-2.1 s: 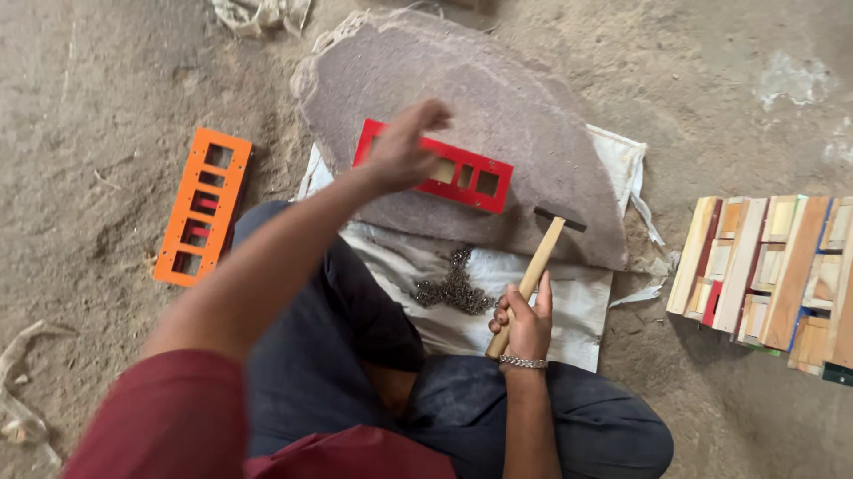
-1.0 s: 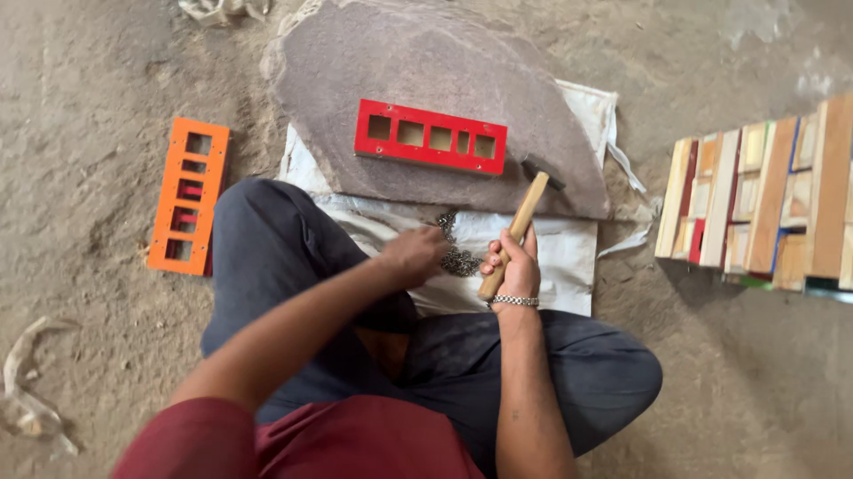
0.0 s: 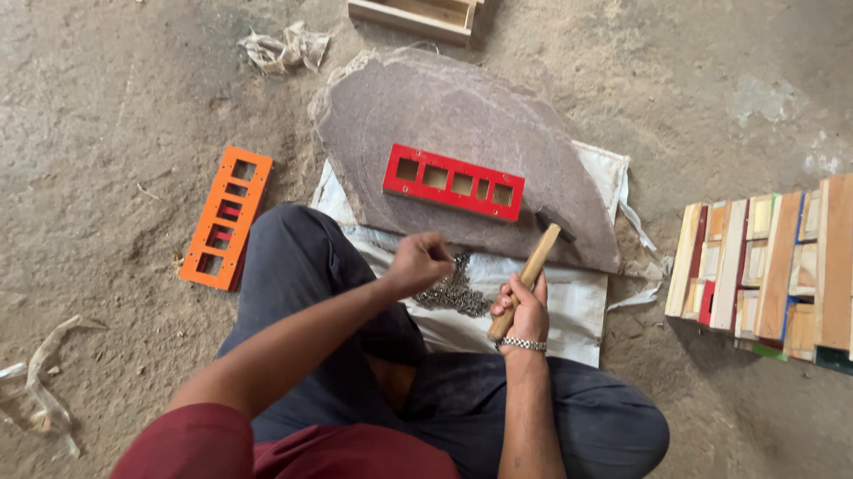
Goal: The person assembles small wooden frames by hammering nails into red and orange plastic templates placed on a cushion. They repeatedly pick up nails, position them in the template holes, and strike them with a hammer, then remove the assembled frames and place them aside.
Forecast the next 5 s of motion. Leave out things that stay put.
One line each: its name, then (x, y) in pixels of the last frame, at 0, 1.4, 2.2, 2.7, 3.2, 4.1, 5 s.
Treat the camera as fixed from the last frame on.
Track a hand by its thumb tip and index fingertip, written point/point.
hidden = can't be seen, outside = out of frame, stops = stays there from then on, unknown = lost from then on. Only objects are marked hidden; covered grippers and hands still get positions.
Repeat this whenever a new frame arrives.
wooden-handled hammer: (534, 263) (510, 233) (445, 184) (442, 181) (441, 178) (465, 149) (430, 175)
wooden box with red faceplate: (453, 184) (452, 175) (449, 175) (449, 177) (447, 176) (444, 171) (441, 167)
left hand: (452, 264)/(448, 262) (419, 150)/(422, 147) (413, 151)/(411, 112) (416, 151)/(405, 111) (416, 149)/(403, 107) (405, 150)/(393, 99) (396, 141)/(378, 101)
right hand: (515, 276)/(528, 260) (476, 280)/(523, 248) (433, 240)/(456, 195) (435, 237)/(456, 192) (433, 236)/(451, 190) (446, 221)/(480, 173) (423, 220)/(439, 179)

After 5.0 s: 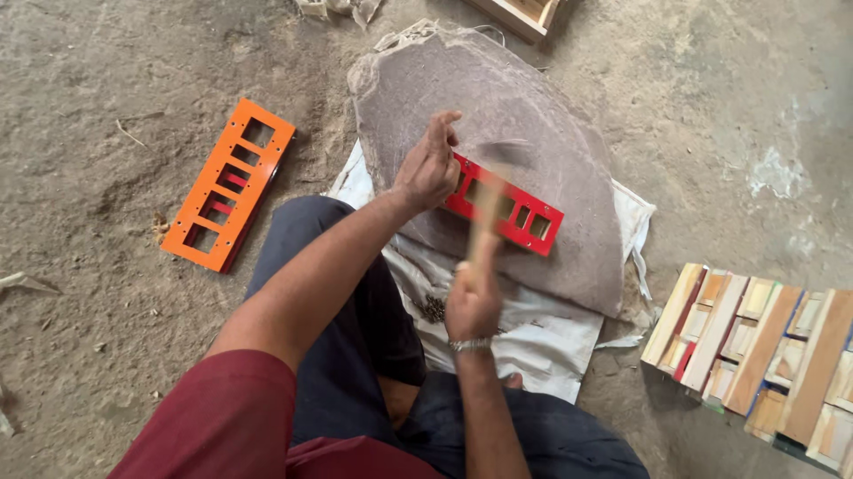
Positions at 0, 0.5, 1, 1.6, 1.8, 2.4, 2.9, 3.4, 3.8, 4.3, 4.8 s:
wooden-handled hammer: (486, 213) (483, 218) (553, 298) (543, 313) (542, 313) (537, 308) (522, 299) (529, 309) (528, 310) (529, 299) (565, 266)
wooden box with red faceplate: (494, 201) (495, 203) (494, 209) (488, 202) (484, 200) (449, 201) stops
left hand: (447, 153)/(443, 109) (446, 158)/(453, 115) (458, 218)/(505, 173) (438, 252)/(474, 208) (471, 212)/(527, 196) (468, 263)/(493, 244) (451, 325)/(454, 319) (479, 293)/(483, 294) (503, 201)/(504, 197) stops
right hand: (466, 257)/(498, 223) (459, 271)/(490, 237) (512, 337)/(558, 313) (509, 329)/(547, 310) (510, 330)/(546, 313) (502, 328)/(546, 310) (490, 328)/(528, 302) (496, 331)/(536, 307) (498, 329)/(538, 307) (495, 325)/(534, 303) (516, 326)/(562, 301)

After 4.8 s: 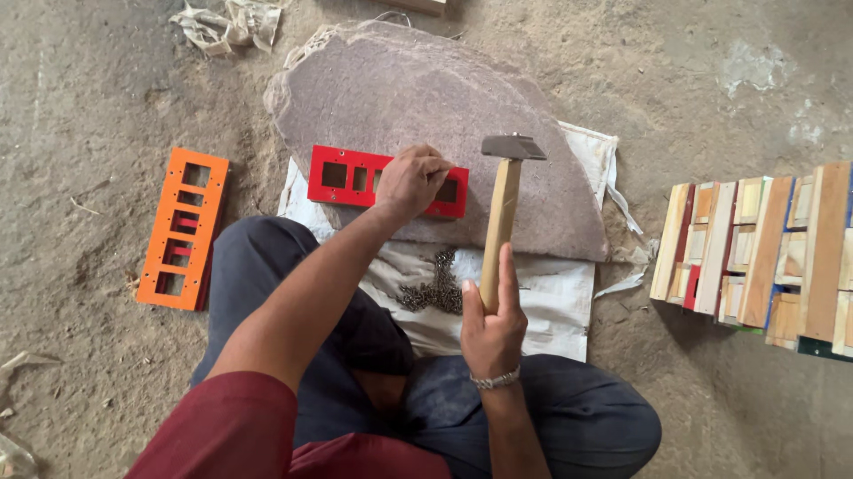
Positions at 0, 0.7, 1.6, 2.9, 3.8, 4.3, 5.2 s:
wooden-handled hammer: (503, 213) (474, 216) (471, 221) (494, 221) (534, 274) stops
wooden box with red faceplate: (388, 182) (388, 182) (386, 182) (392, 177) (444, 185) stops
left hand: (447, 170)/(448, 167) (443, 169)/(437, 136) (444, 168)/(434, 131) (429, 163)/(429, 137) (395, 201)/(425, 134) (438, 298)/(440, 294) (400, 157)/(404, 154)
right hand: (470, 285)/(509, 249) (457, 271)/(485, 232) (455, 274)/(482, 234) (473, 280)/(505, 243) (507, 288)/(543, 270) stops

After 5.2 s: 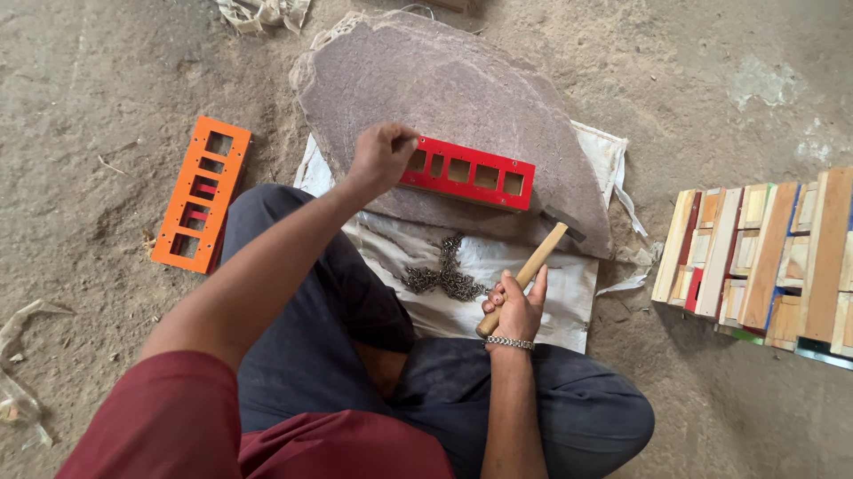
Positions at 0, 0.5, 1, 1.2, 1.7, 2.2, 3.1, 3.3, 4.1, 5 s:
wooden-handled hammer: (534, 263) (533, 253) (459, 212) (450, 196) (440, 171) (441, 176) (471, 130) (443, 174) (531, 247) (547, 261)
wooden box with red faceplate: (460, 172) (463, 171) (464, 171) (464, 169) (464, 169) (464, 169) (459, 163) (463, 163) (473, 185) (404, 234)
left hand: (414, 141)/(417, 138) (422, 136)/(425, 137) (423, 139)/(427, 136) (422, 137)/(429, 127) (422, 137)/(422, 106) (421, 137)/(417, 99) (404, 132)/(401, 103) (407, 131)/(402, 105) (458, 216)/(442, 148) (418, 232)/(420, 212)
right hand: (507, 274)/(546, 263) (495, 275)/(544, 258) (442, 274)/(474, 235) (441, 258)/(467, 219) (438, 236)/(460, 192) (436, 237)/(459, 194) (452, 217)/(481, 186) (440, 237)/(461, 197) (492, 256)/(523, 252) (438, 292)/(448, 284)

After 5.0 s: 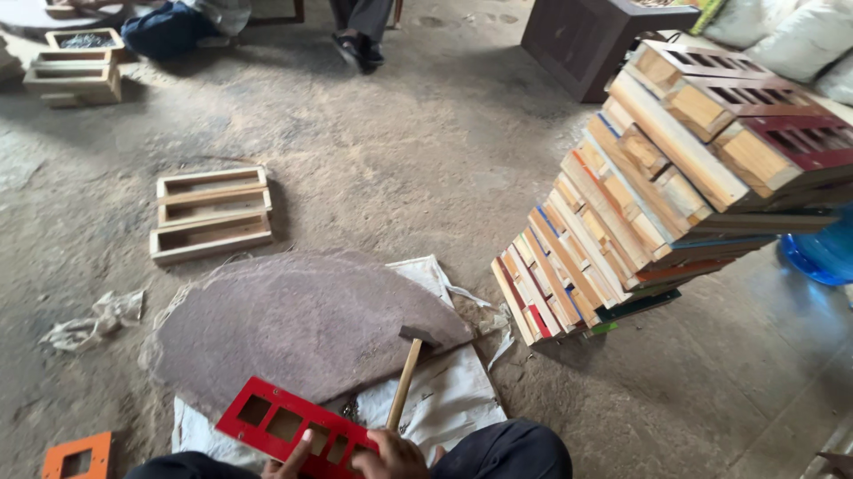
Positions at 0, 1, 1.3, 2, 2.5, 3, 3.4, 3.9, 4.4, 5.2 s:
wooden-handled hammer: (407, 373) (407, 373) (407, 373) (405, 384) (407, 386) (403, 385) (396, 386) (397, 383) (375, 339) (372, 401)
wooden box with red faceplate: (304, 432) (832, 72) hidden hidden hidden hidden hidden hidden hidden hidden
open wooden box frame: (211, 239) (211, 239) (211, 239) (211, 239) (214, 234) (219, 245) (262, 362) (272, 372) (272, 371) (279, 367)
right hand: (357, 463)/(361, 449) outside unknown

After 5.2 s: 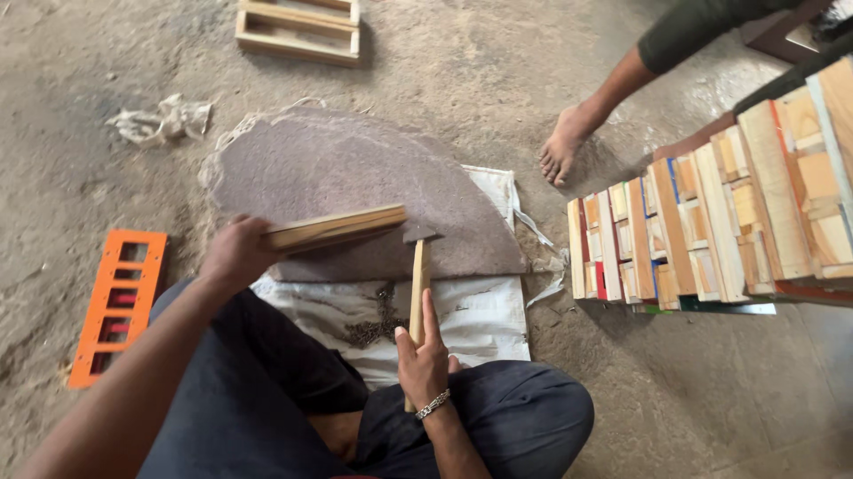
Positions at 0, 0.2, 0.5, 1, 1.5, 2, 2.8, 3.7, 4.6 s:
wooden-handled hammer: (418, 299) (390, 269) (347, 265) (423, 256) (432, 262) (434, 264) (411, 256) stops
open wooden box frame: (329, 230) (379, 224) (384, 218) (353, 214) (339, 216) (339, 216) (323, 230) (331, 219) (328, 219)
orange plastic faceplate: (117, 309) (117, 309) (117, 309) (117, 309) (122, 299) (271, 186) (320, 217) (328, 208) (327, 209)
left hand: (290, 251)/(282, 228) (340, 248)/(327, 219) (342, 244)/(332, 215) (307, 225)/(299, 228) (161, 299)/(99, 277) (277, 221)/(252, 176) (298, 234)/(274, 221) (266, 233)/(266, 179) (300, 236)/(268, 216)
right hand: (399, 327)/(431, 287) (392, 326)/(413, 278) (360, 320)/(376, 279) (417, 281)/(450, 247) (418, 281)/(448, 263) (420, 282)/(455, 266) (364, 237)/(408, 205) (393, 240)/(384, 174) (394, 258)/(430, 213)

